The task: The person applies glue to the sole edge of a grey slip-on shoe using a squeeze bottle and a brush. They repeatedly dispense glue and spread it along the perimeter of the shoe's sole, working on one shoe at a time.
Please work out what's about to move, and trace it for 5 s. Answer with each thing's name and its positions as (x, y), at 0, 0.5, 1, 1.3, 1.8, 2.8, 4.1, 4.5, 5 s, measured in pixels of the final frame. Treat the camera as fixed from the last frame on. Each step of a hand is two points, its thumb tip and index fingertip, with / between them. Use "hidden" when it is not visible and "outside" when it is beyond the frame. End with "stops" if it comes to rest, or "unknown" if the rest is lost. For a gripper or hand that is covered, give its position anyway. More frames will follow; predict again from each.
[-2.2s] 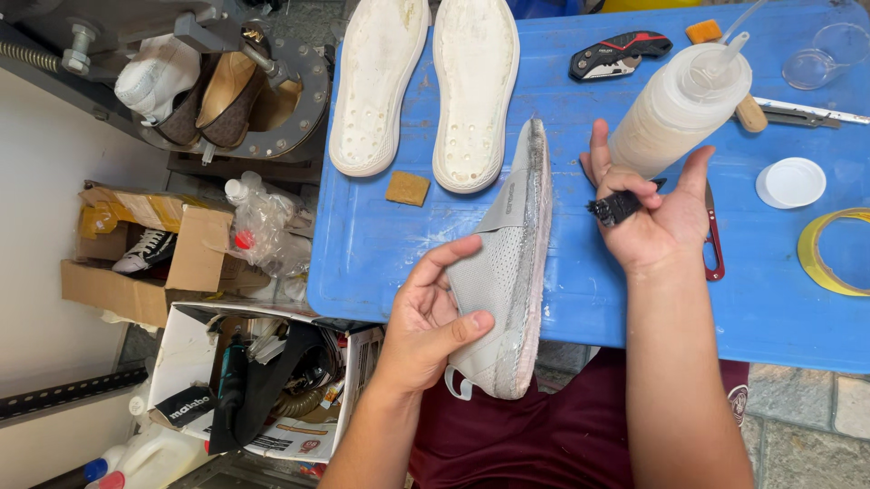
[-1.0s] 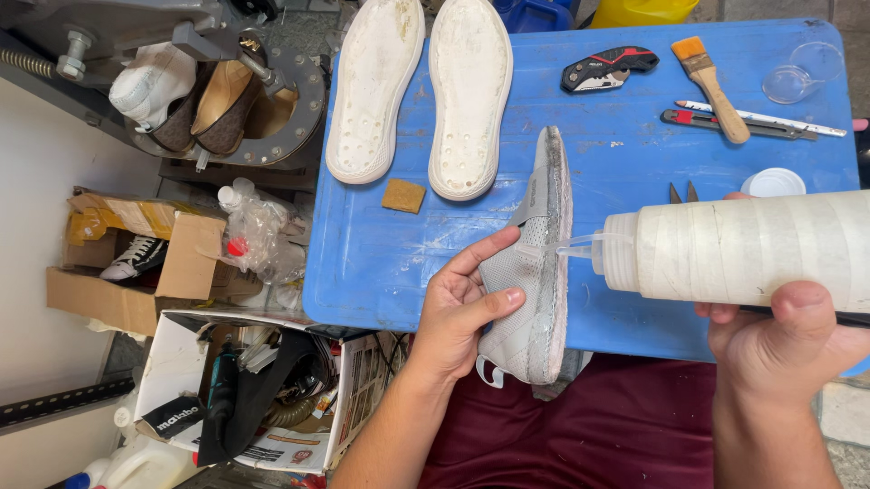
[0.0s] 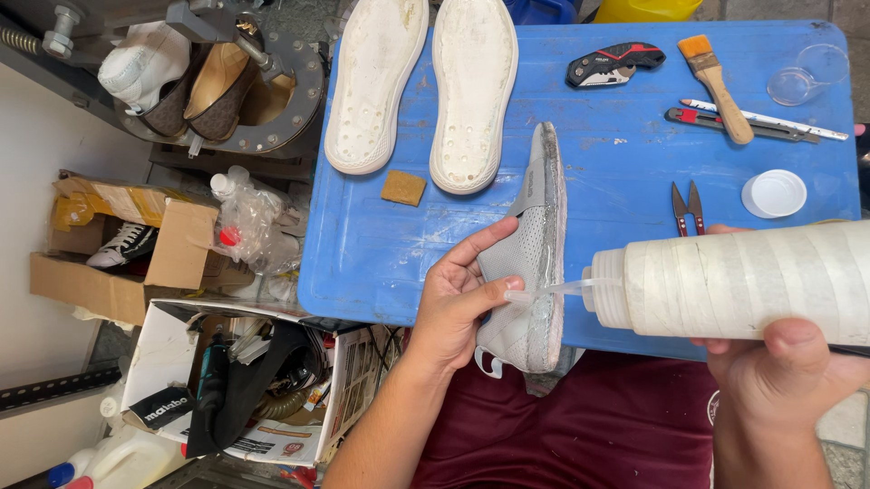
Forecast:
translucent squeeze bottle of glue: (734, 283) (736, 307) (738, 325) (736, 343) (755, 351) (673, 123) stops
black long-handled brush: (848, 350) hidden hidden hidden hidden (625, 217) (661, 298) (659, 307) (686, 283)
left hand: (520, 285)/(517, 223) (519, 280)/(516, 221) (519, 276)/(514, 217) (521, 274)/(513, 215) (515, 271)/(510, 211) (500, 278)/(497, 230) (521, 288)/(516, 239) stops
right hand: (778, 322)/(755, 261) (764, 344)/(772, 272) (771, 369)/(799, 283) (770, 381)/(801, 295) (796, 392)/(793, 296) (709, 155)/(605, 149) (623, 294)/(629, 269) (622, 306)/(627, 281) (653, 284)/(653, 268)

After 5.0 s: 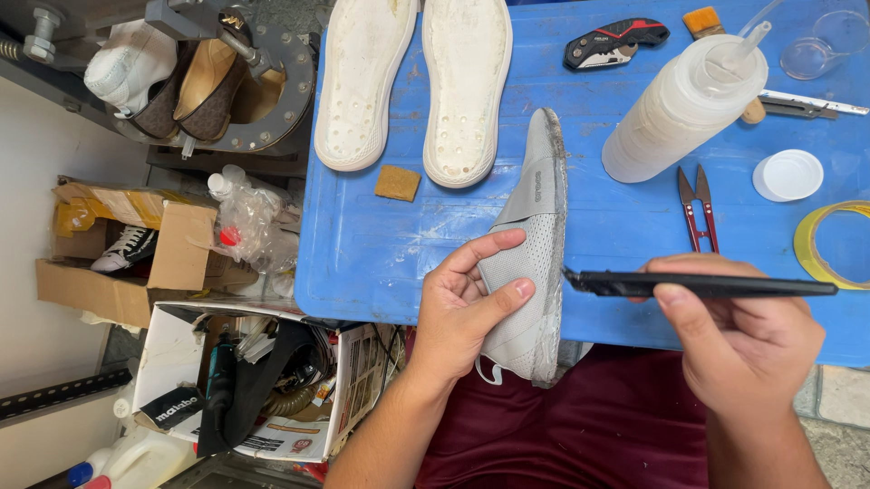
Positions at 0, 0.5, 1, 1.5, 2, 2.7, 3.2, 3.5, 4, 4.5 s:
grey slip-on shoe: (531, 251) (535, 251) (538, 250) (539, 249) (540, 246) (546, 232) (547, 231) stops
black long-handled brush: (700, 285) (680, 298) (681, 313) (683, 322) (682, 336) (689, 345) (683, 365) (681, 374) (696, 363) (695, 372)
left hand: (528, 288)/(521, 237) (532, 287)/(525, 234) (533, 286)/(527, 233) (534, 284)/(527, 231) (537, 280)/(530, 227) (547, 267)/(539, 213) stops
right hand: (665, 286)/(664, 270) (640, 289)/(651, 269) (638, 304)/(649, 284) (643, 319)/(649, 291) (640, 331)/(645, 304) (643, 334)/(652, 308) (640, 351)/(647, 322) (640, 360)/(646, 329) (648, 345)/(655, 318) (647, 362)/(652, 332)

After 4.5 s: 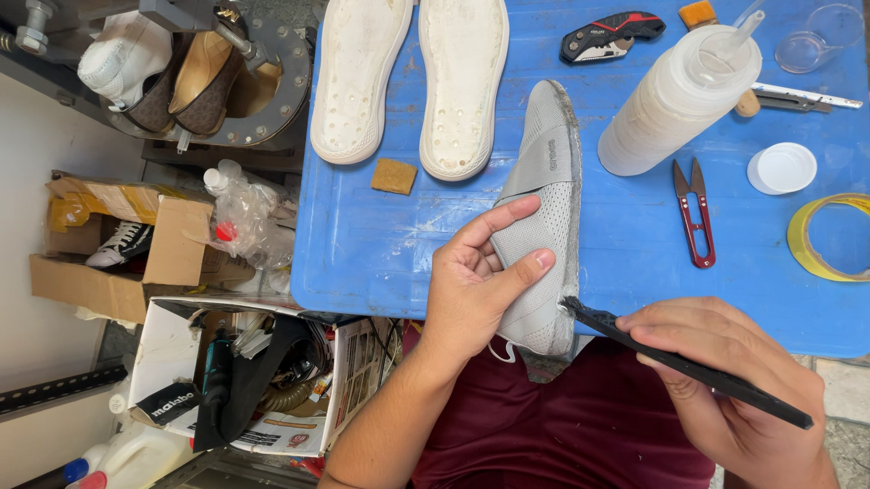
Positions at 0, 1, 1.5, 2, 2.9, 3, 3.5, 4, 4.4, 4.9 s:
grey slip-on shoe: (545, 220) (548, 218) (548, 209) (550, 204) (552, 195) (551, 194) (547, 189) (547, 183) stops
black long-handled brush: (688, 364) (696, 363) (709, 364) (711, 356) (716, 366) (716, 366) (708, 376) (707, 376) (724, 376) (710, 376)
right hand: (640, 355)/(645, 325) (674, 347)/(658, 322) (674, 345)/(665, 327) (675, 336)/(668, 315) (676, 339)/(674, 326) (679, 340)/(675, 328) (672, 358)/(673, 334) (673, 351)/(674, 335) (675, 335)/(691, 329) (669, 334)/(682, 331)

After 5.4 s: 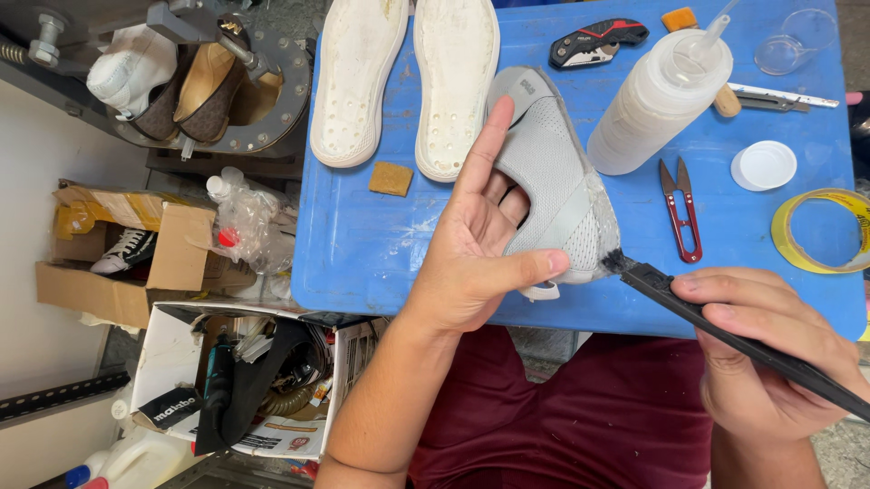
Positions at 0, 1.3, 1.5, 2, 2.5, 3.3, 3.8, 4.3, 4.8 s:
grey slip-on shoe: (555, 179) (567, 189) (578, 183) (590, 192) (558, 328) (516, 355) (518, 347) stops
black long-handled brush: (737, 337) (727, 358) (752, 366) (794, 363) (808, 328) (728, 327) (709, 303) (710, 321) (695, 355)
left hand: (563, 267)/(509, 108) (564, 264)/(544, 131) (572, 296)/(542, 135) (593, 317)/(600, 211) (588, 327)/(593, 232) (543, 291)/(547, 253) (544, 287)/(547, 252) (544, 283)/(547, 247) (543, 278)/(548, 245)
right hand: (692, 313)/(714, 306) (698, 323)/(720, 325) (710, 330)/(739, 330) (766, 353)/(798, 340) (786, 331)/(800, 312) (680, 326)/(687, 293) (665, 308)/(671, 280) (663, 320)/(672, 289) (648, 340)/(660, 311)

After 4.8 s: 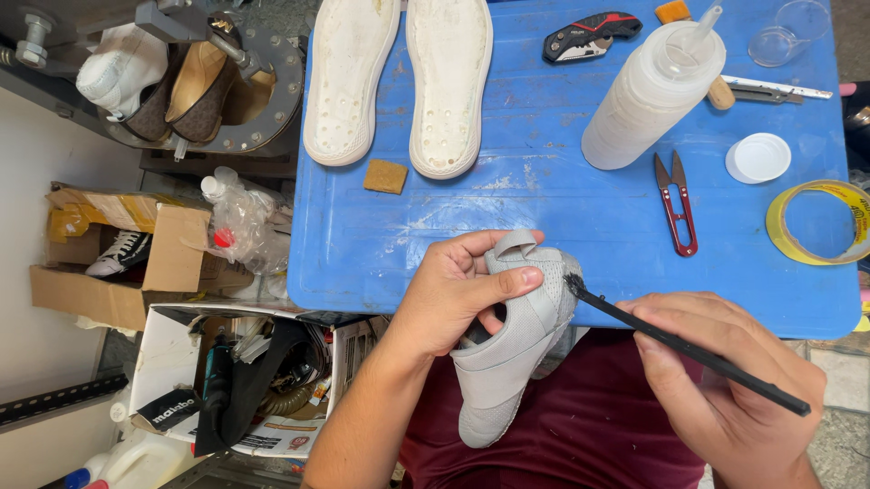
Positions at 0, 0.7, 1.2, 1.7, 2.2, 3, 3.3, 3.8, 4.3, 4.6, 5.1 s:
grey slip-on shoe: (511, 340) (512, 336) (512, 337) (514, 326) (495, 326) (484, 331) (507, 326) (520, 326) (515, 322) stops
translucent squeeze bottle of glue: (652, 96) (652, 96) (652, 96) (652, 96) (652, 96) (640, 128) (742, 177) (744, 182) (730, 195) (720, 210) (721, 237)
black long-handled brush: (687, 346) (669, 380) (659, 385) (737, 369) (740, 274) (612, 205) (738, 242) (821, 243) (821, 256) (819, 272) (817, 297)
left hand: (535, 273)/(540, 240) (532, 265)/(538, 232) (529, 259)/(537, 230) (513, 243)/(490, 216) (506, 308)/(487, 197) (485, 270)/(485, 208) (512, 265)/(513, 201) (529, 268)/(532, 205) (525, 262)/(528, 200) stops
right hand: (640, 332)/(651, 304) (627, 357)/(639, 329) (628, 371)/(637, 343) (689, 350)/(705, 325) (812, 246)/(755, 266) (700, 118)/(645, 105) (838, 209)/(746, 194) (766, 214)/(761, 190) (758, 229)/(744, 202) (752, 247)/(750, 203) (748, 276)/(773, 204)

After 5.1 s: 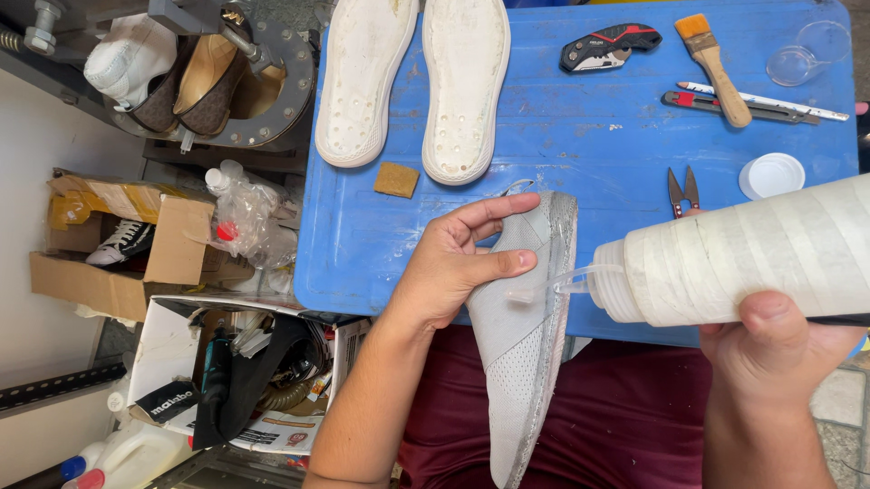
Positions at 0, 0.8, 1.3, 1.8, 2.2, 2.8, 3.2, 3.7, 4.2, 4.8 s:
grey slip-on shoe: (522, 329) (520, 328) (515, 331) (502, 330) (519, 333) (525, 332) stops
translucent squeeze bottle of glue: (741, 258) (735, 262) (672, 166) (670, 113) stops
black long-handled brush: (832, 321) (719, 322) (628, 245) (623, 240) (722, 245) (668, 283) (668, 291) (667, 303) (665, 325) (670, 327)
left hand: (533, 264)/(535, 202) (528, 258)/(530, 197) (519, 263)/(521, 204) (513, 268)/(516, 210) (533, 274)/(537, 213) (543, 272)/(543, 210) (543, 269)/(544, 208) (543, 266)/(544, 205) stops
right hand: (762, 296)/(789, 223) (793, 285)/(703, 248) (709, 157)/(645, 160) (745, 165)/(633, 177) (708, 238)/(697, 218) (627, 285)/(634, 259) (630, 293)/(638, 269) (630, 304)/(636, 282) (626, 322)/(636, 298) (630, 328)/(635, 306)

